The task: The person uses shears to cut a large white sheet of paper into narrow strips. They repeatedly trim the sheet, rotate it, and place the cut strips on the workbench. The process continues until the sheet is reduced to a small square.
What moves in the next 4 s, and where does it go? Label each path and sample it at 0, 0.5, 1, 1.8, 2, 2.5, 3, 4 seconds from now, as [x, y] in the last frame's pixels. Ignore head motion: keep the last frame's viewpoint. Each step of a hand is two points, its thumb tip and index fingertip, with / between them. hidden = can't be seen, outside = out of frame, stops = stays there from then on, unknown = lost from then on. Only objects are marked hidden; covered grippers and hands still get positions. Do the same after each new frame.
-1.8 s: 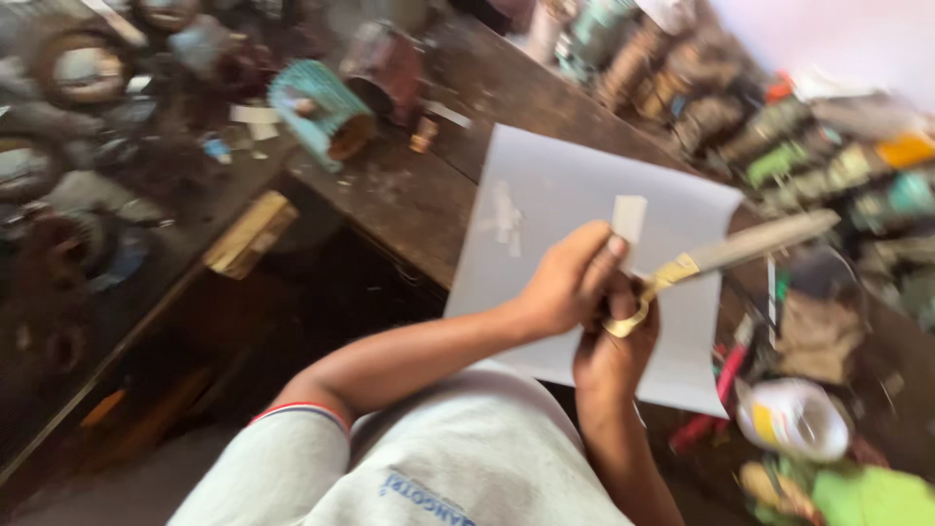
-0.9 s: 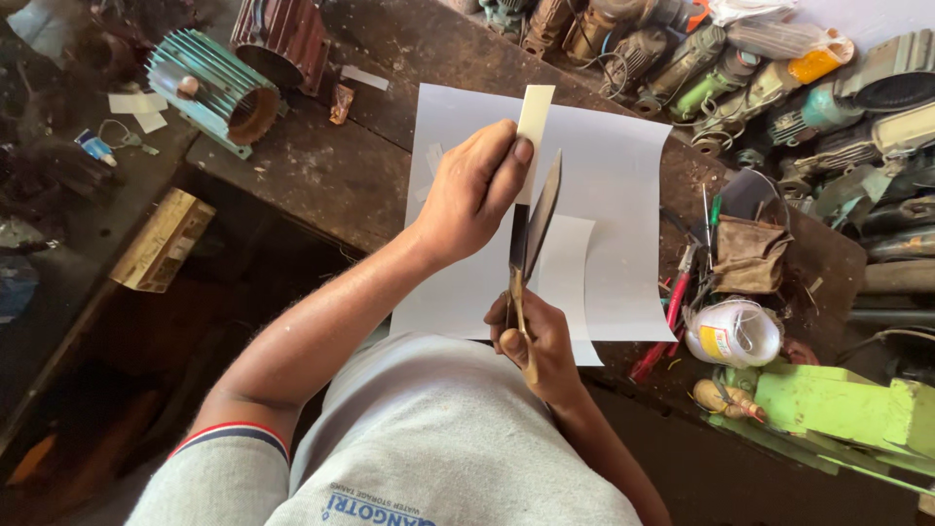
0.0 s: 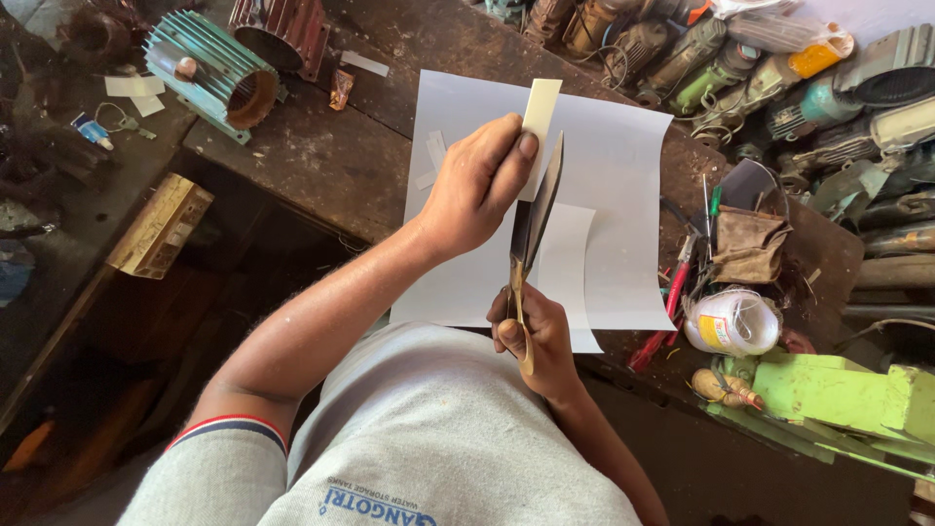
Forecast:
large brass-handled shears: [522, 251] [525, 249] [603, 202] [663, 274] [649, 270] [650, 256] [588, 183] [643, 141]
long wide white paper strip: [565, 272] [565, 272] [565, 272] [565, 272] [565, 272] [689, 149] [660, 80] [626, 42]
narrow white paper template strip: [535, 137] [530, 143] [550, 220] [605, 281] [597, 277] [596, 264] [550, 177] [534, 150]
narrow white cut paper strip: hidden hidden [530, 212] [509, 172] [483, 157] [483, 157] hidden hidden
left hand: [530, 142]/[514, 157] [525, 147]/[512, 161] [536, 239]/[517, 253] [515, 177]/[504, 168] [591, 188]/[593, 157] [589, 194]/[590, 198] [540, 171]/[548, 157] [528, 135]/[539, 126]
right hand: [508, 330]/[494, 321] [497, 314]/[499, 322] [532, 251]/[541, 239] [598, 289]/[607, 291] [590, 289]/[594, 293] [594, 270]/[596, 274] [541, 216]/[549, 220] [522, 194]/[523, 195]

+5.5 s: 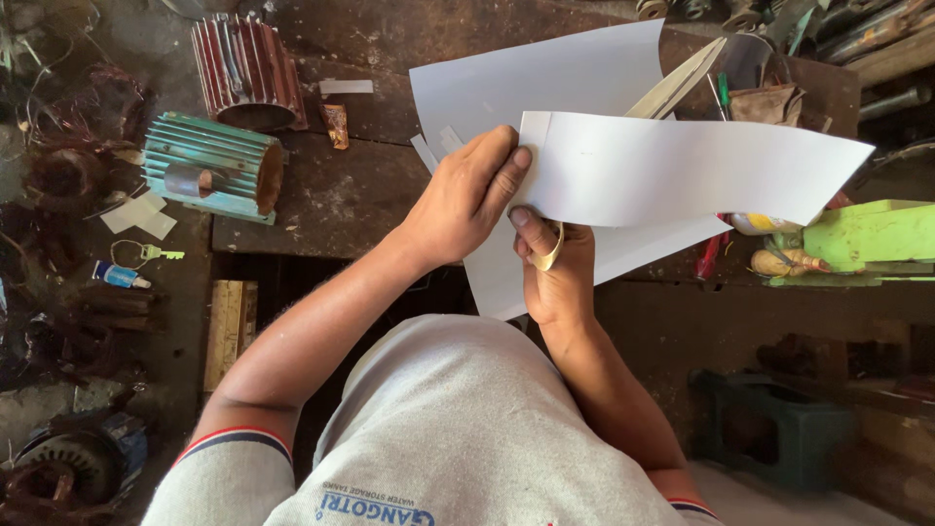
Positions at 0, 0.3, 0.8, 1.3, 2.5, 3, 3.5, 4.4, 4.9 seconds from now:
large brass-handled shears: [654, 102] [660, 100] [669, 80] [519, 225] [530, 212] [531, 214] [592, 222] [551, 235] [572, 248]
long wide white paper strip: [690, 171] [686, 170] [737, 157] [626, 74] [633, 122] [619, 154] [629, 150] [682, 127] [741, 140]
narrow white paper template strip: [532, 158] [530, 158] [533, 137] [524, 76] [547, 117] [543, 110] [535, 169] [510, 162] [525, 181]
left hand: [525, 158]/[505, 168] [525, 158]/[514, 162] [527, 136]/[520, 139] [517, 71]/[498, 91] [542, 112]/[522, 127] [538, 107]/[536, 117] [527, 190]/[520, 185] [504, 166]/[490, 149] [511, 161]/[509, 158]
right hand: [519, 213]/[532, 205] [521, 215]/[528, 212] [529, 220]/[532, 219] [520, 317]/[493, 292] [495, 268]/[504, 279] [508, 278]/[507, 296] [571, 194]/[574, 195] [516, 208]/[522, 202] [544, 216]/[541, 209]

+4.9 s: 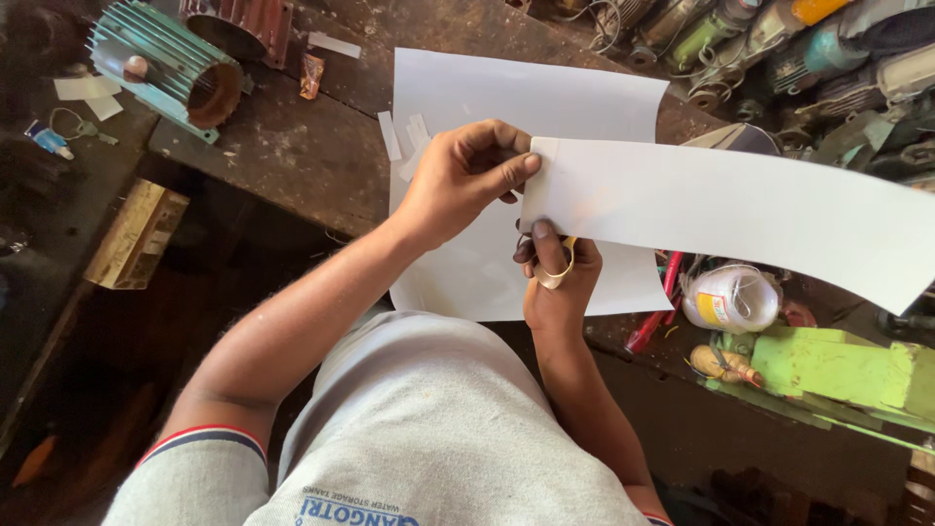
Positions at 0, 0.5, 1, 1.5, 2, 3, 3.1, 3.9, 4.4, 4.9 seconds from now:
large brass-handled shears: [558, 263] [564, 265] [566, 265] [570, 259] [567, 262] [558, 243] [533, 258] [508, 237] [517, 233] [520, 220]
long wide white paper strip: [738, 207] [737, 202] [738, 204] [743, 195] [761, 207] [740, 146] [696, 114] [638, 102] [651, 124] [647, 144]
narrow white paper template strip: [536, 186] [544, 186] [545, 184] [545, 175] [548, 169] [531, 127] [529, 106] [528, 97] [540, 110] [540, 128]
left hand: [532, 160]/[530, 158] [537, 164]/[537, 162] [538, 162]/[538, 158] [539, 171]/[526, 175] [537, 172]/[527, 182] [526, 127]/[512, 135] [522, 110]/[507, 119] [523, 98]/[508, 114] [534, 113]/[517, 126] [534, 128]/[518, 142]
right hand: [543, 225]/[541, 218] [547, 228]/[548, 223] [543, 227]/[547, 221] [545, 221]/[552, 211] [549, 219]/[553, 214] [530, 278]/[518, 273] [518, 319]/[506, 307] [485, 310]/[481, 307] [492, 301]/[486, 298] [492, 279]/[486, 282]

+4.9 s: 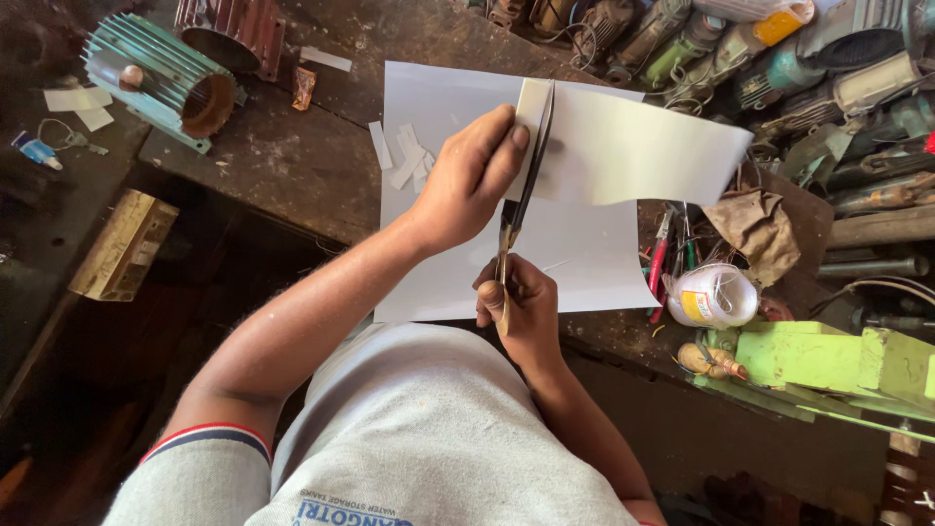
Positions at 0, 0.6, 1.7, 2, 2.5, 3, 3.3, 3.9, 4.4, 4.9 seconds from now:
large brass-handled shears: [511, 225] [529, 235] [532, 259] [540, 267] [548, 275] stops
long wide white paper strip: [631, 148] [655, 131] [644, 230] [677, 254] [701, 253] [705, 260] [694, 255] [689, 250] [690, 249] [703, 255]
narrow white paper template strip: [527, 134] [512, 146] [515, 181] [535, 183] [539, 195] [540, 192] [540, 190] [532, 195] [533, 195] [543, 191]
left hand: [521, 135]/[507, 149] [513, 157]/[506, 156] [515, 176]/[511, 156] [529, 180]/[530, 173] [535, 184]/[538, 180] [535, 177]/[536, 180] [538, 170]/[543, 166] [538, 155]/[545, 153] [537, 156]/[545, 153] [537, 190]/[518, 205]
right hand: [486, 284]/[480, 287] [522, 273]/[509, 273] [514, 224]/[517, 222] [517, 228]/[527, 217] [530, 236]/[534, 229] [530, 234]/[526, 236] [527, 234]/[521, 238] [519, 236]/[520, 241] [517, 239]/[519, 244] [525, 238]/[530, 237]

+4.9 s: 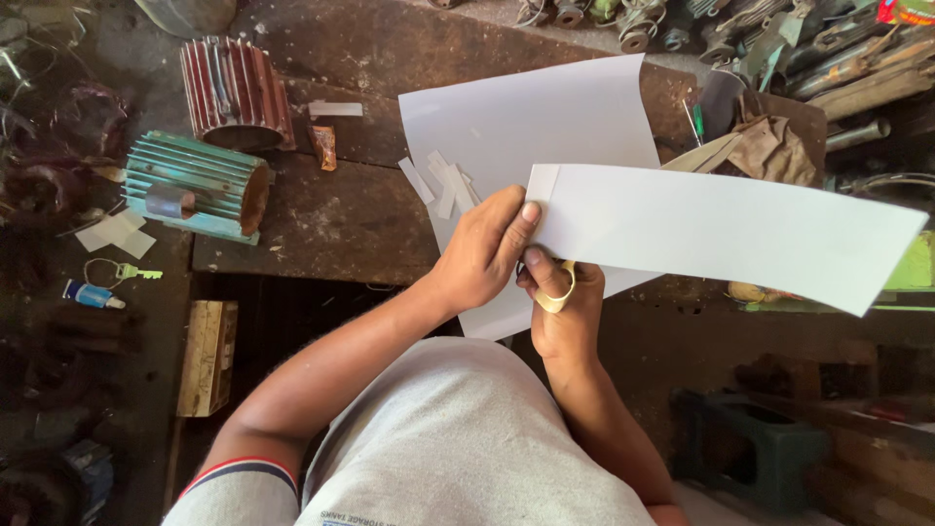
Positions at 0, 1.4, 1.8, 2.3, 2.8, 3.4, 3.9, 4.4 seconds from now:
large brass-handled shears: [560, 286] [507, 291] [496, 256] [498, 255] [513, 232] [519, 257] [645, 152] [575, 256]
long wide white paper strip: [722, 228] [662, 120] [647, 127] [667, 127] [647, 166] [605, 135] [584, 186] [651, 187]
narrow white paper template strip: [539, 202] [493, 119] [500, 125] [503, 123] [521, 151] [494, 152] [502, 171] [510, 190]
left hand: [533, 207]/[518, 223] [490, 122]/[504, 100] [497, 126]/[503, 130] [502, 127]/[511, 136] [520, 148]/[530, 151] [498, 156]/[491, 160] [427, 198]/[412, 188] [520, 191]/[489, 185]
right hand: [533, 252]/[538, 249] [502, 355]/[493, 339] [492, 333]/[475, 320] [485, 321]/[480, 321] [495, 296]/[488, 302] [516, 283]/[503, 290] [568, 208]/[575, 211] [549, 230]/[549, 216]

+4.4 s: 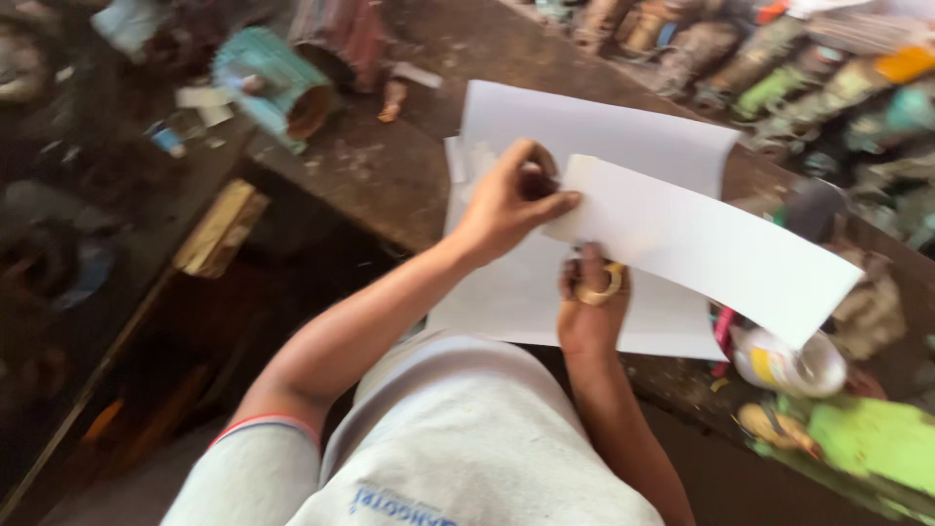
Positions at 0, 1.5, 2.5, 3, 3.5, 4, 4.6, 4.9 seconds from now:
large brass-handled shears: [603, 283] [583, 292] [606, 270] [570, 270] [563, 269] [575, 256] [576, 253] [551, 263]
long wide white paper strip: [701, 244] [733, 263] [747, 208] [734, 153] [758, 161] [756, 203] [762, 241] [725, 253]
narrow white paper template strip: [570, 197] [567, 215] [581, 178] [604, 141] [600, 141] [607, 169] [601, 187] [578, 174]
left hand: [579, 199]/[553, 184] [575, 192]/[568, 190] [578, 168]/[576, 172] [602, 129]/[579, 146] [600, 133]/[578, 149] [607, 156]/[588, 166] [604, 176]/[580, 185] [577, 164]/[564, 172]
right hand: [590, 249]/[595, 239] [559, 253]/[569, 248] [570, 289]/[558, 298] [558, 351]/[531, 329] [540, 333]/[526, 327] [546, 321]/[532, 320] [538, 304]/[532, 309] [527, 318]/[522, 328]

